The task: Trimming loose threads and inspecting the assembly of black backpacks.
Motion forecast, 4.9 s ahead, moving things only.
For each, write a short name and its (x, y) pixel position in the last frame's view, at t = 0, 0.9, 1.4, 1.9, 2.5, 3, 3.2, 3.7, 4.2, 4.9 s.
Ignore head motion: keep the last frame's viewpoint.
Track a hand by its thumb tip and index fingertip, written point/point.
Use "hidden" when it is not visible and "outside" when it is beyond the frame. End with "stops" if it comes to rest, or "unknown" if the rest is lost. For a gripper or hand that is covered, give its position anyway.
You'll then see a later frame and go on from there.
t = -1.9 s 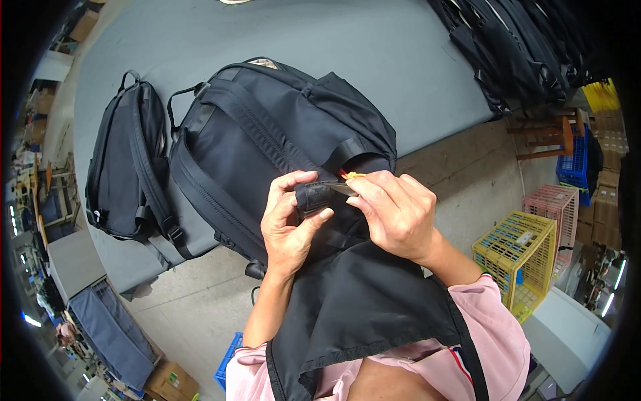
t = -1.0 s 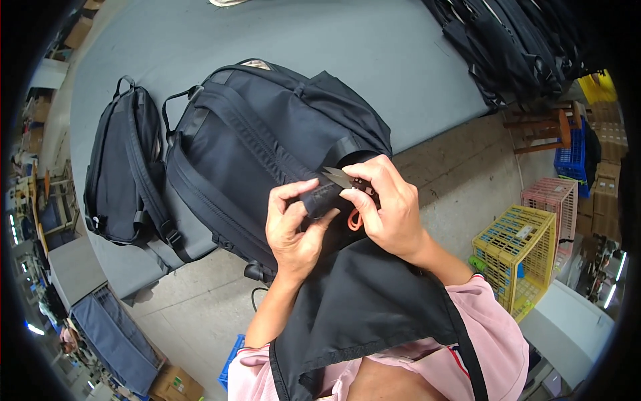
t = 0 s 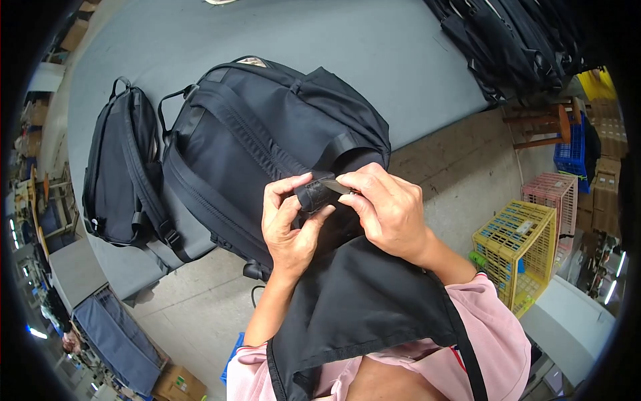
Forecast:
black backpack: (272, 157) (268, 169) (268, 170) (263, 164) (261, 165) (262, 163) (265, 159) (301, 166) (291, 167) (274, 169)
thread snips with orange cord: (347, 188) (337, 172) (354, 160) (343, 187) (338, 188) (336, 190) (348, 181) (421, 177) (392, 164) (421, 157)
left hand: (332, 210)/(319, 191) (303, 220)/(340, 215) (322, 224)/(310, 202) (318, 211)/(311, 194) (317, 213)/(312, 195) (318, 215)/(314, 196) (293, 219)/(291, 202) (174, 89)/(159, 56) (354, 137)/(350, 114) (258, 119)/(249, 102)
right hand: (347, 196)/(348, 177) (314, 190)/(324, 184) (329, 168)/(325, 181) (346, 194)/(341, 173) (344, 191)/(334, 174) (337, 192)/(329, 179) (348, 184)/(346, 171) (397, 168)/(406, 159) (369, 169)/(377, 150) (402, 147)/(400, 145)

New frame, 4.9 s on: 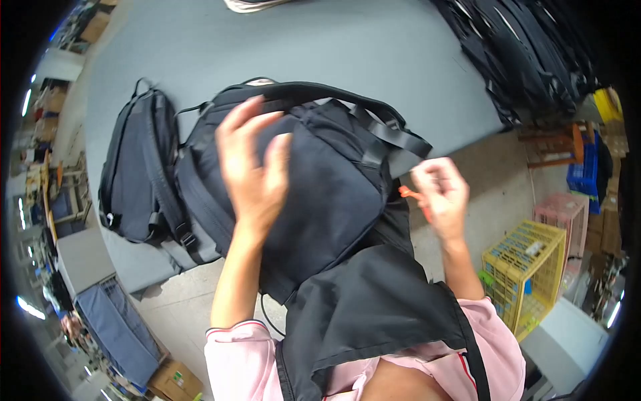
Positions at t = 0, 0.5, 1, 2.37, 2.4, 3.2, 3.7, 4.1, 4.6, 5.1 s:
black backpack: (292, 185) (276, 186) (268, 206) (312, 197) (292, 213) (447, 49) (412, 64) (410, 67) (416, 85) (408, 90)
thread snips with orange cord: (435, 182) (365, 94) (387, 150) (454, 228) (430, 237) (534, 45) (514, 37) (504, 35) (498, 42) (492, 51)
left hand: (280, 138)/(272, 121) (232, 243)/(237, 233) (235, 258)/(234, 246) (159, 250)/(142, 213) (156, 251)/(137, 211) (203, 155)/(207, 136) (239, 159)/(241, 141) (262, 164)/(260, 142) (248, 163)/(247, 142) (253, 173)/(252, 153)
right hand: (417, 171)/(416, 169) (362, 103)/(363, 91) (377, 156)/(367, 144) (421, 247)/(475, 98) (402, 247)/(447, 99) (509, 27)/(498, 13) (492, 25)/(480, 18) (484, 26)/(470, 24) (480, 32)/(465, 34) (488, 37)/(470, 49)

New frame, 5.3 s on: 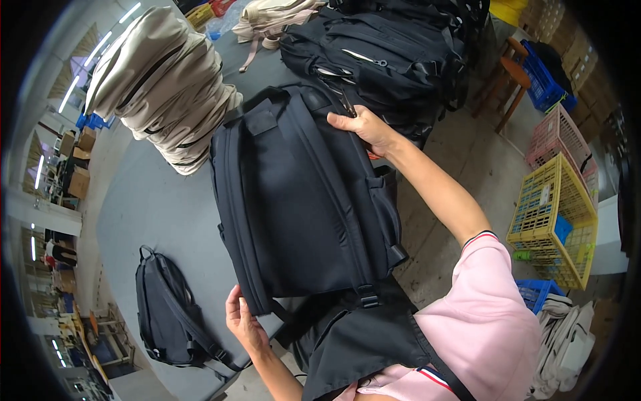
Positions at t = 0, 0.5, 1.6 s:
black backpack: (303, 195) (305, 159) (351, 27)
thread snips with orange cord: (351, 108) (336, 68) (353, 56)
left hand: (240, 298)/(235, 287) (211, 304)/(206, 296) (252, 259)/(250, 253)
right hand: (328, 116)/(328, 125) (313, 74)/(308, 84) (364, 39)/(354, 46)

